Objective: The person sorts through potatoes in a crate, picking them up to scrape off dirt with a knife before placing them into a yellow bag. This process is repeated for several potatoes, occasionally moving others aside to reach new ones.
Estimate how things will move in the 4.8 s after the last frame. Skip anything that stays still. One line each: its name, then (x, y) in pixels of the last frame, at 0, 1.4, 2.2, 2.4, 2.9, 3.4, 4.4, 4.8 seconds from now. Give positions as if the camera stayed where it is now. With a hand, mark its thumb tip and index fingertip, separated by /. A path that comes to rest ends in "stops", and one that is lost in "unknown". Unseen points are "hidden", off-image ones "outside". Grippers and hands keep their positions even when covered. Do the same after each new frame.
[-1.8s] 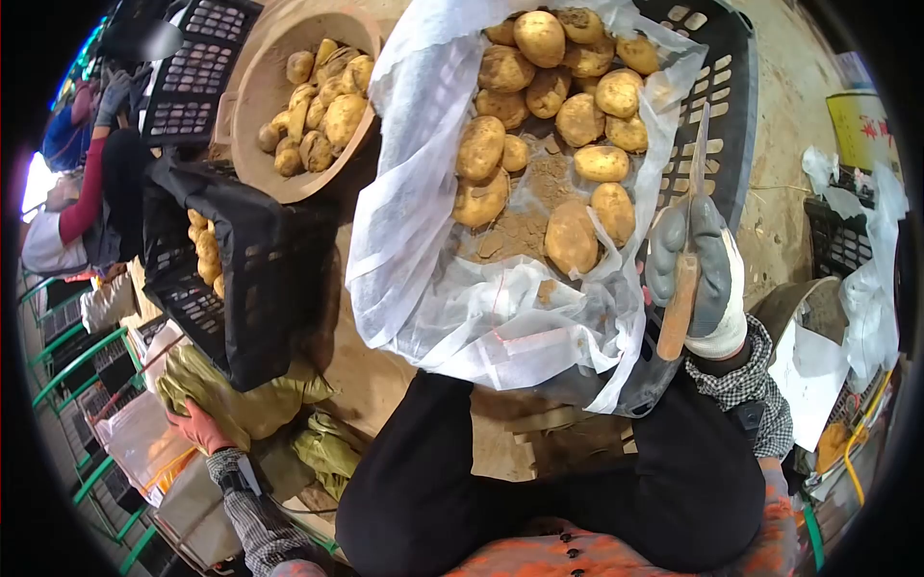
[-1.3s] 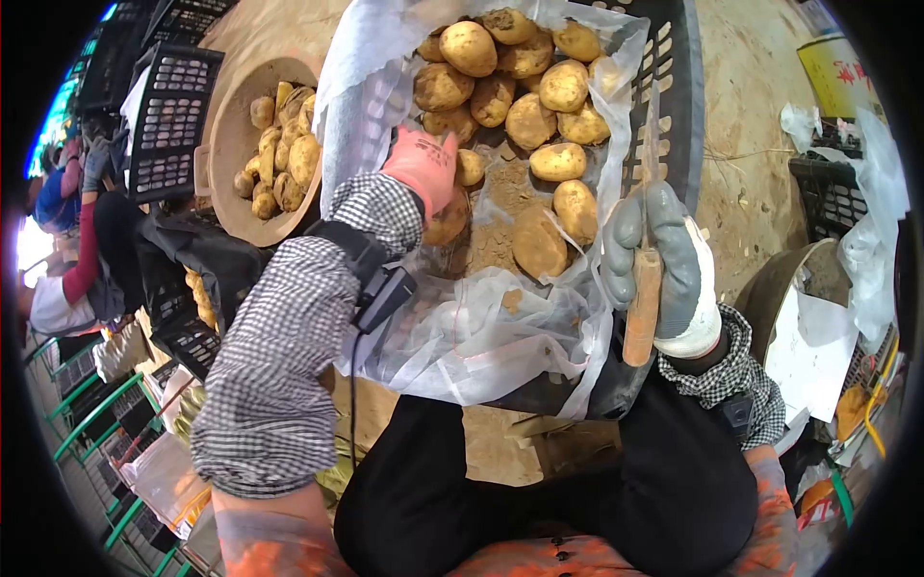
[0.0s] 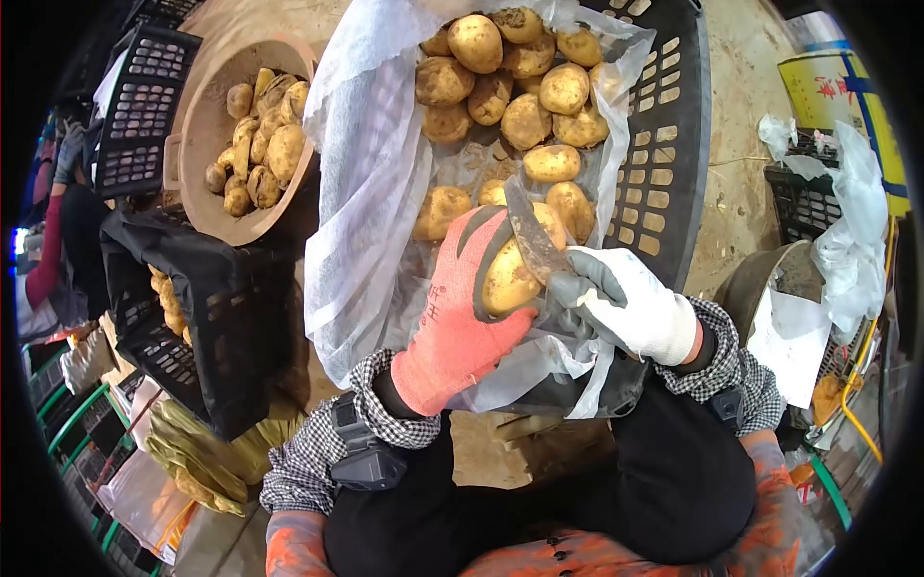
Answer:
wooden-handled knife: (556, 274) (595, 251) (644, 263) (640, 261) (682, 235) (691, 240) (637, 218) (644, 238)
large oval potato: (520, 267) (528, 247) (417, 237) (165, 329) hidden hidden hidden hidden
small round potato: (495, 193) (495, 193) (495, 193) (495, 193) (503, 180) (575, 182) outside hidden
left hand: (520, 312)/(508, 212) (522, 247)/(514, 193) (340, 284)/(378, 220) (149, 350)/(155, 295) (513, 207)/(508, 164) (562, 202)/(567, 139) outside (236, 414)/(215, 362)
right hand: (577, 302)/(559, 256) (588, 284)/(576, 285) (649, 238)/(622, 271) (657, 221)/(631, 263) (704, 199)/(669, 231) (709, 201)/(675, 236) (638, 200)/(619, 200) (663, 210)/(632, 220)

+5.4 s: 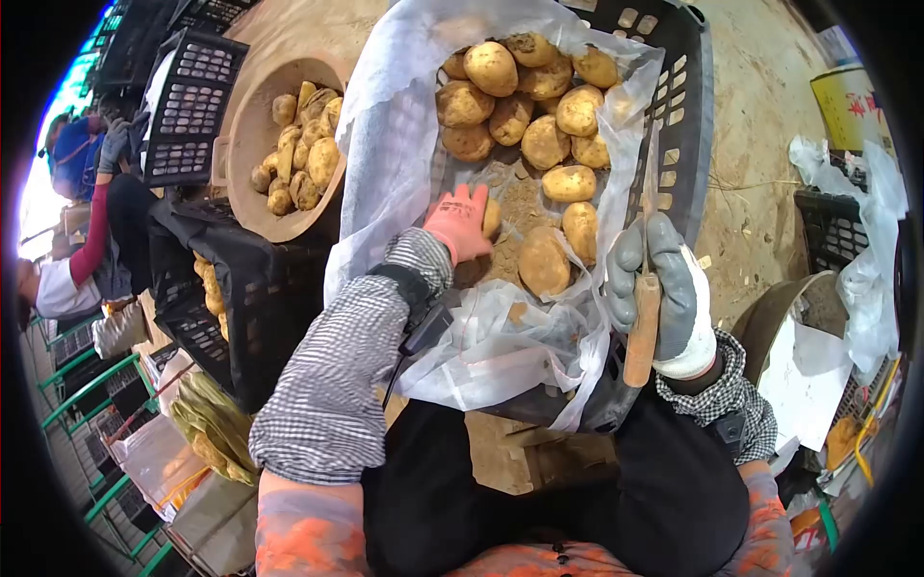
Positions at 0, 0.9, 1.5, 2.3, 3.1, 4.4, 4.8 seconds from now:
wooden-handled knife: (647, 263) (535, 296) (582, 272) (583, 269) (550, 285) (598, 300) (615, 278)
dirt-patched oblong potato: (479, 219) (503, 269) (519, 264) (528, 269) (518, 274) (508, 277) (192, 296)
left hand: (472, 238)/(485, 192) (497, 280)/(502, 225) (492, 259)/(511, 212) (529, 333)/(507, 229) (516, 320)/(495, 221) (500, 302)/(500, 221) (172, 313)/(185, 272)
right hand: (666, 227)/(630, 262) (555, 319)/(538, 305) (576, 267)/(565, 295) (578, 274)/(564, 297) (565, 301)/(557, 311) (595, 261)/(581, 279) (626, 238)/(608, 273)

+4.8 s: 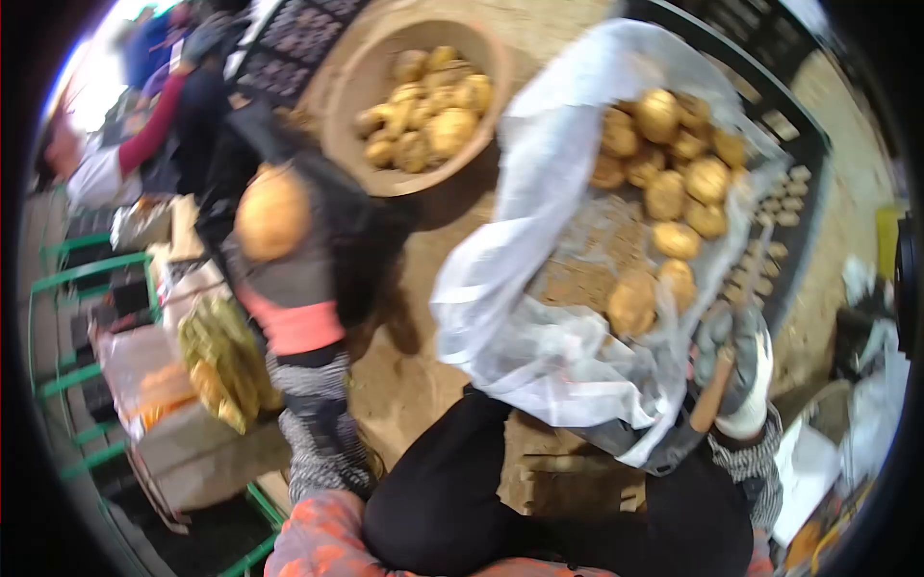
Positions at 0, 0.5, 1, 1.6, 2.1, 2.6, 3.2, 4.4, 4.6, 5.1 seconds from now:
wooden-handled knife: (732, 339) (769, 329) (768, 331) (728, 322) (708, 324) (679, 328) (694, 324) (692, 324) (690, 321) (741, 328)
smooth yellow potato: (674, 239) (686, 243) (647, 257) (669, 326) (653, 307) (658, 311) (664, 305) (671, 299) (668, 299) (588, 256)
left hand: (243, 226)/(276, 185) (677, 259)/(698, 234) (642, 275)/(659, 232) (669, 313)/(672, 275) (649, 281)/(671, 277) (661, 342)/(666, 266) (667, 336)/(665, 261) (658, 348)/(658, 251) (656, 346)/(655, 254) (490, 230)/(546, 209)
right hand: (752, 310)/(725, 333) (792, 306)/(765, 321) (791, 307)/(760, 324) (737, 330)/(711, 332) (720, 341)/(691, 341) (689, 359)/(668, 349) (698, 339)/(683, 354) (689, 358)/(680, 331) (693, 353)/(681, 342) (753, 315)/(723, 334)

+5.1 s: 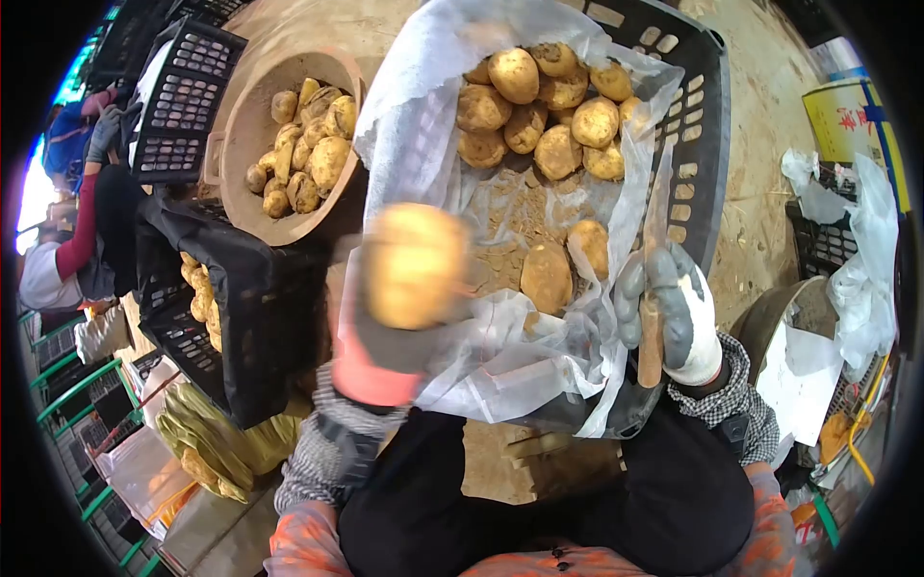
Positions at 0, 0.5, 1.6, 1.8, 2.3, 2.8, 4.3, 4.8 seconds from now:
wooden-handled knife: (653, 274) (696, 265) (695, 270) (703, 257) (696, 230) (694, 260) (685, 249) (688, 244)
smooth yellow potato: (414, 265) (206, 271) hidden hidden hidden hidden hidden hidden
large muddy potato: (546, 278) (546, 278) (416, 277) (331, 379) (178, 472) (188, 447) hidden hidden
left hand: (337, 265)/(388, 223) (513, 227)/(523, 178) (358, 313)/(395, 211) (270, 396)/(308, 316) (183, 476)/(165, 471) (211, 446)/(200, 447) (198, 469)/(200, 469) (214, 467)/(217, 468)
right hand: (663, 256)/(635, 285) (718, 227)/(687, 250) (714, 244)/(686, 251) (708, 253)/(691, 224) (692, 235)/(688, 199) (698, 239)/(683, 207) (686, 221)/(666, 216) (688, 226)/(668, 198)

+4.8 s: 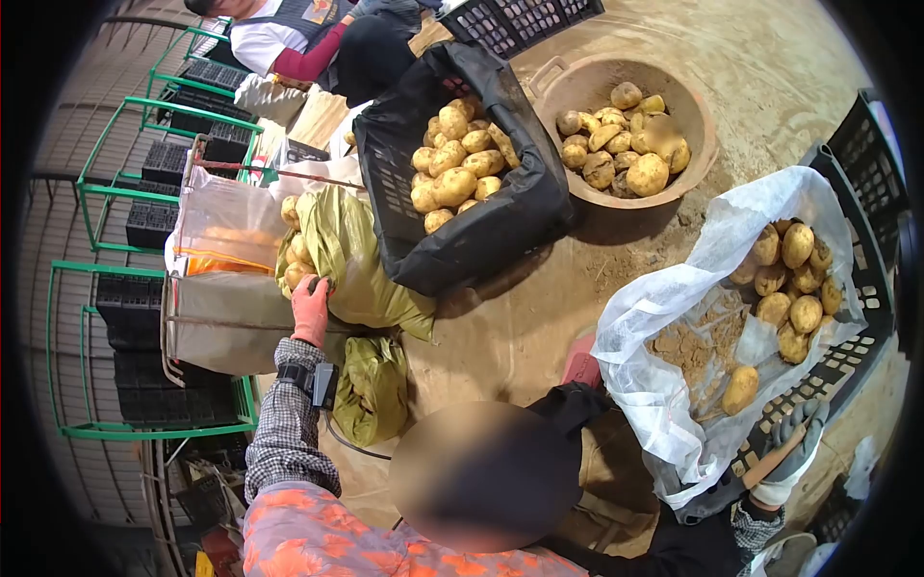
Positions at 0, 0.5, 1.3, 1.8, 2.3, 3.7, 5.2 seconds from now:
wooden-handled knife: (803, 428) (791, 396) hidden hidden hidden hidden hidden
yellow woven bag: (351, 263) (341, 273) (318, 272) (347, 262) (299, 248) (296, 282) (317, 263)
left hand: (325, 280)/(323, 282) (340, 280)/(340, 285) (337, 288)/(337, 285) (285, 197)/(283, 189) (297, 232)/(285, 214) (245, 326)/(255, 319) (278, 313)/(273, 298)
right hand: (812, 416)/(813, 393) (802, 398)/(787, 397) (383, 229)/(405, 215) (328, 237)/(340, 222) (272, 226)/(263, 209) (269, 265)/(274, 251) (297, 220)/(303, 211)

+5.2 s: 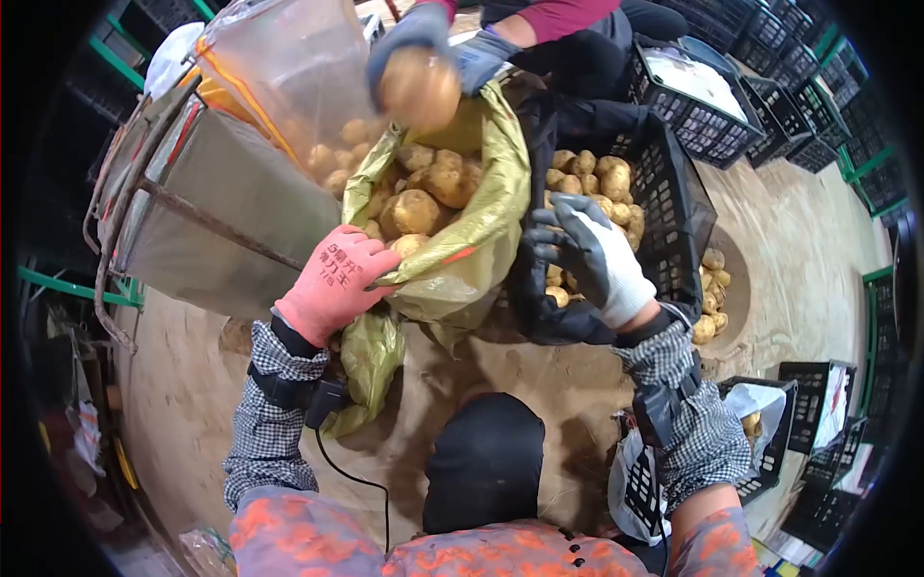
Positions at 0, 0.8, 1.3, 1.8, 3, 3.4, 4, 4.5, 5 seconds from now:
wooden-handled knife: hidden hidden hidden (718, 515) hidden hidden hidden (746, 486) (728, 479)
yellow woven bag: (440, 231) (456, 240) stops
black crate with white liner: (722, 447) (715, 472) (718, 488) (706, 456) stops
long yellow potato: hidden (674, 482) (674, 482) (674, 482) (733, 472) (729, 461) stops
left hand: (386, 289)/(394, 263) (379, 270)/(366, 254) (399, 429)/(402, 388) (671, 462)/(699, 442) (745, 461)/(740, 459) (736, 451)/(731, 451) (722, 469)/(732, 440) (730, 466)/(728, 451) (722, 474)/(728, 444)
right hand: (567, 222)/(557, 205) (767, 525)/(767, 514) (767, 556)/(768, 544) (748, 540)/(746, 529) (746, 493)/(744, 483) (686, 473)/(686, 466) (670, 460)/(667, 454) (738, 497)/(741, 479) (722, 496)/(718, 484)

